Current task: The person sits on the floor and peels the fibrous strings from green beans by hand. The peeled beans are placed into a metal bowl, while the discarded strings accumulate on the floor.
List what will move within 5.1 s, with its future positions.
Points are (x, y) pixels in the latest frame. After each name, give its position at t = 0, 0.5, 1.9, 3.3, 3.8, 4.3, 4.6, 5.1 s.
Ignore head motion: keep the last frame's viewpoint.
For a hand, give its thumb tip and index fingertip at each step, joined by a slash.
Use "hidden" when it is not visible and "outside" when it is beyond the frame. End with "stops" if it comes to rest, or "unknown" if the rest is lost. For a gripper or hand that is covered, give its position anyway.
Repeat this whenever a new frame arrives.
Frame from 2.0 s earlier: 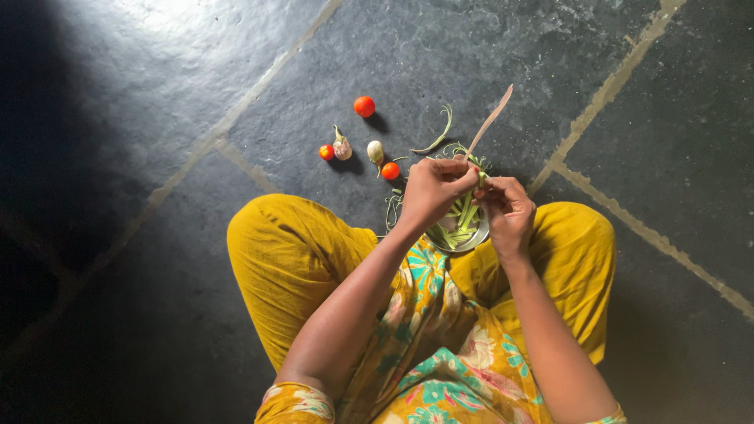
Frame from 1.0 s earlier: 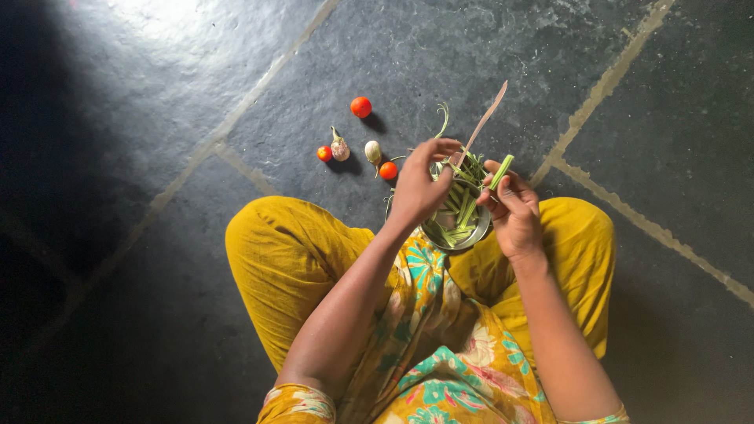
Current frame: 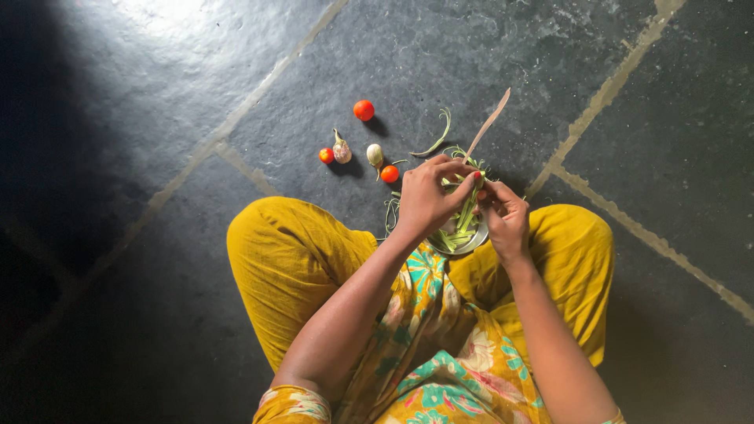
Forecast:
short green bean piece: (481, 180) (475, 184) (475, 185) (495, 183) (498, 182) (490, 181) (487, 185) (480, 188)
left hand: (477, 178)/(473, 172) (472, 178)/(468, 171) (465, 184)/(457, 188) (475, 178)/(475, 168) (487, 185)/(484, 178) (483, 183)/(480, 176) (478, 184)/(481, 180) (475, 190)/(474, 186)
right hand: (478, 193)/(474, 184) (472, 195)/(473, 188) (476, 195)/(477, 185) (515, 180)/(496, 173) (497, 187)/(498, 174) (489, 192)/(487, 176) (491, 197)/(486, 178) (485, 200)/(479, 181)

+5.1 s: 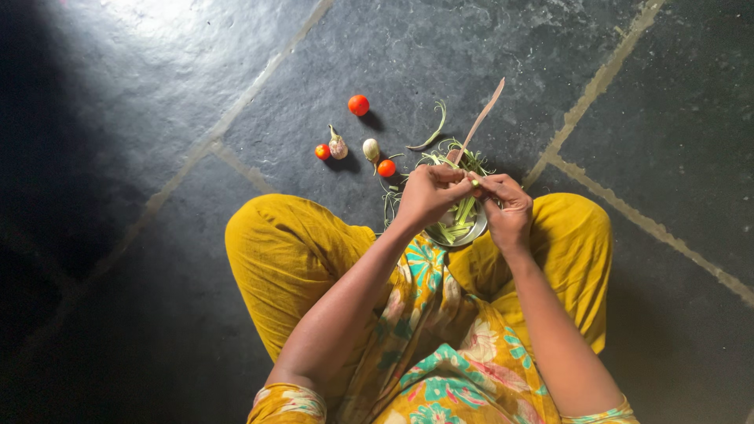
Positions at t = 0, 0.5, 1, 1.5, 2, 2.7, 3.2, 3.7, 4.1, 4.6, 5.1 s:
short green bean piece: (475, 183) (483, 177) (478, 179) (548, 160) (490, 167) (497, 168) (498, 168) (493, 169) (487, 172) (448, 181) hidden
left hand: (470, 185)/(469, 182) (477, 176)/(476, 174) (472, 179)/(467, 178) (416, 141)/(414, 141) (464, 167)/(468, 150) (475, 178)/(479, 166) (476, 178)/(481, 166) (473, 171)/(474, 164) (491, 194)/(484, 180) (419, 129)/(429, 122) (433, 136)/(444, 128)
right hand: (481, 194)/(474, 176) (487, 188)/(484, 170) (481, 186)/(479, 171) (548, 162)/(554, 145) (496, 177)/(500, 157) (501, 177)/(515, 156) (501, 178)/(517, 155) (510, 169)/(512, 162) (504, 174)/(507, 168) (467, 188)/(463, 176) (467, 213)/(459, 214)

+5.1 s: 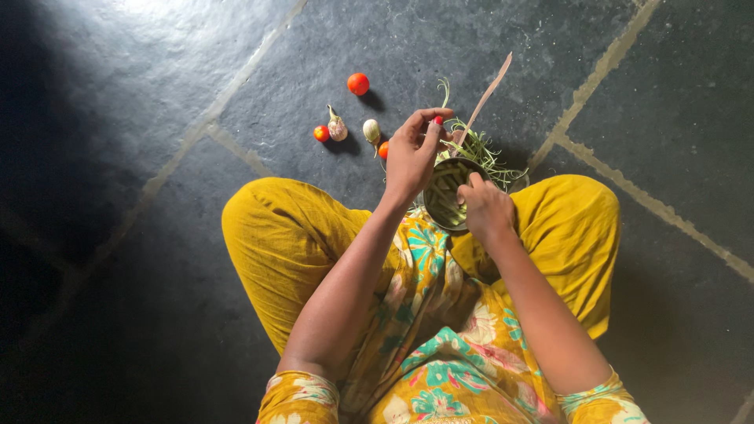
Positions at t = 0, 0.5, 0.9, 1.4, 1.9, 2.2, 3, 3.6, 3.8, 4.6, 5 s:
round steel bowl: (455, 194) (455, 194) (455, 194) (455, 194) (451, 196) (452, 193) (621, 133) (603, 92) (591, 92) stops
left hand: (438, 121)/(449, 112) (441, 123)/(450, 116) (441, 127)/(450, 120) (440, 130)/(450, 121) (438, 170)/(425, 164) (425, 175)/(420, 168) (479, 187)/(442, 148) (478, 193)/(454, 138) (481, 199)/(450, 143) (470, 205)/(438, 146) (459, 199)/(420, 138)
right hand: (471, 201)/(463, 202) (447, 195)/(451, 185) (462, 184)/(466, 178) (454, 189)/(464, 187) (464, 176)/(456, 171) (476, 177)/(479, 161) (607, 146)/(612, 130) (573, 113)/(583, 94) (540, 117)/(553, 113) (537, 129)/(550, 115) (523, 117)/(533, 108)

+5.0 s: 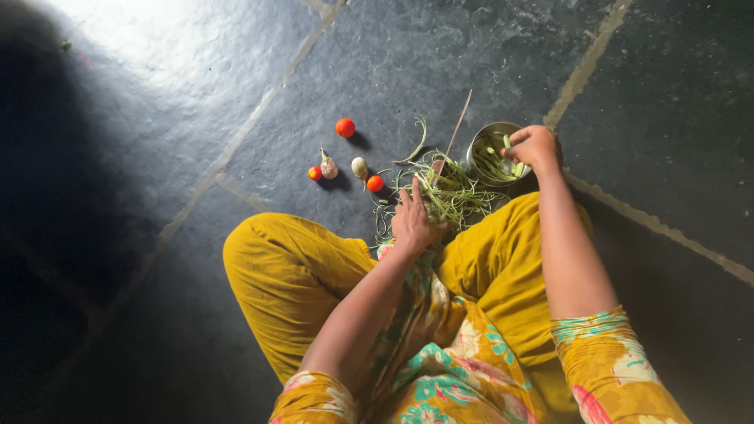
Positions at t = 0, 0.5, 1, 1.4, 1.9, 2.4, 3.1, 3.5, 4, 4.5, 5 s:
short green bean piece: (508, 145) (462, 140) (460, 143) (482, 167) (478, 165) (495, 160) (475, 166) (472, 172) (466, 174) (490, 157) (494, 155)
curved cutting blade: (459, 122) (440, 122) (414, 122) (482, 91) stops
left hand: (449, 228)/(410, 175) (420, 221)/(392, 188) (417, 220)/(391, 187) (434, 229)/(408, 203) (458, 178)/(448, 175) (473, 178)/(474, 173) (469, 192)/(470, 179) (469, 195)/(465, 183) (424, 148)/(421, 149) (440, 164)/(436, 164) (466, 170)/(468, 162)
right hand: (503, 153)/(512, 145) (464, 136)/(466, 133) (459, 139)/(464, 143) (481, 163)/(485, 163) (482, 163)/(480, 164) (495, 163)/(497, 162) (477, 171)/(468, 171) (471, 177)/(463, 179) (471, 183)/(462, 180) (492, 161)/(480, 158) (492, 160)/(485, 158)

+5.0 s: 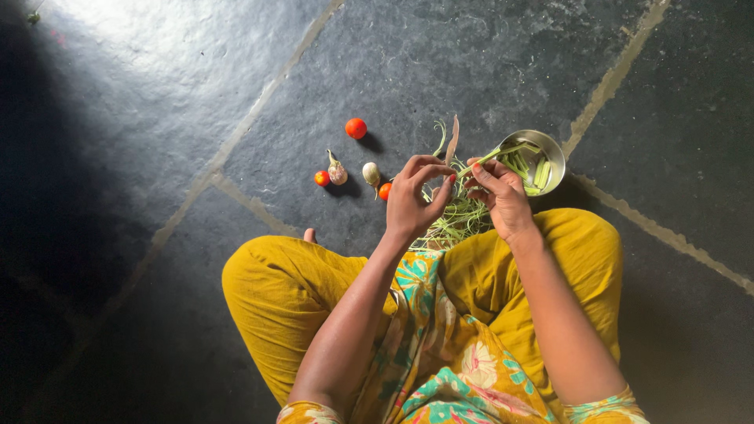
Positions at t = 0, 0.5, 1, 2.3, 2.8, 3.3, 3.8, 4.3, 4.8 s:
short green bean piece: (481, 161) (471, 163) (460, 173) (475, 164) (464, 169) (460, 176) (455, 172) (462, 169) (462, 172)
left hand: (450, 182)/(451, 173) (456, 190)/(458, 181) (455, 198)/(451, 193) (452, 192)/(457, 179) (454, 195)/(457, 186) (455, 197)/(453, 190) (451, 200)/(446, 186) (454, 197)/(460, 183) (452, 197)/(457, 186)
right hand: (478, 167)/(471, 165) (474, 168)/(467, 166) (462, 178)/(458, 176) (475, 170)/(473, 169) (464, 175)/(462, 172) (462, 181)/(459, 177) (456, 182)/(454, 179) (466, 175)/(462, 174) (465, 177)/(461, 175)

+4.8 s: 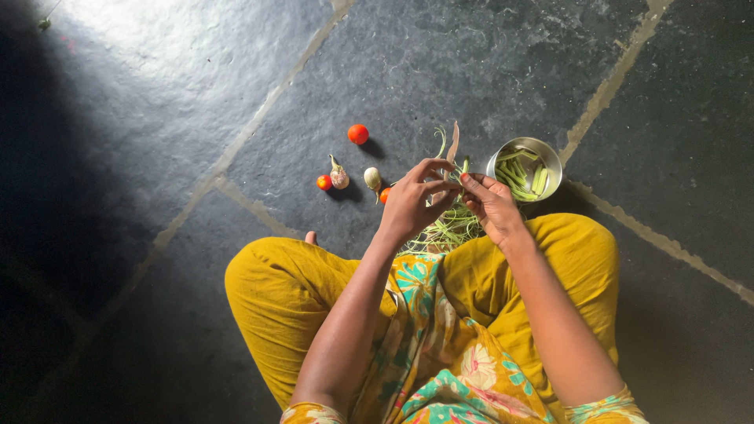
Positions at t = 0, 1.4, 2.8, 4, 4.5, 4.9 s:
short green bean piece: (464, 174) (476, 164) (458, 176) (460, 172) (447, 185) (470, 174)
left hand: (455, 198)/(460, 188) (455, 190)/(457, 183) (453, 208)/(457, 200) (412, 170)/(409, 172) (444, 174)/(442, 152) (456, 188)/(456, 182)
right hand: (467, 180)/(463, 178) (474, 172)/(475, 173) (461, 185)/(458, 185) (469, 177)/(458, 180) (452, 191)/(449, 187) (473, 173)/(467, 167)

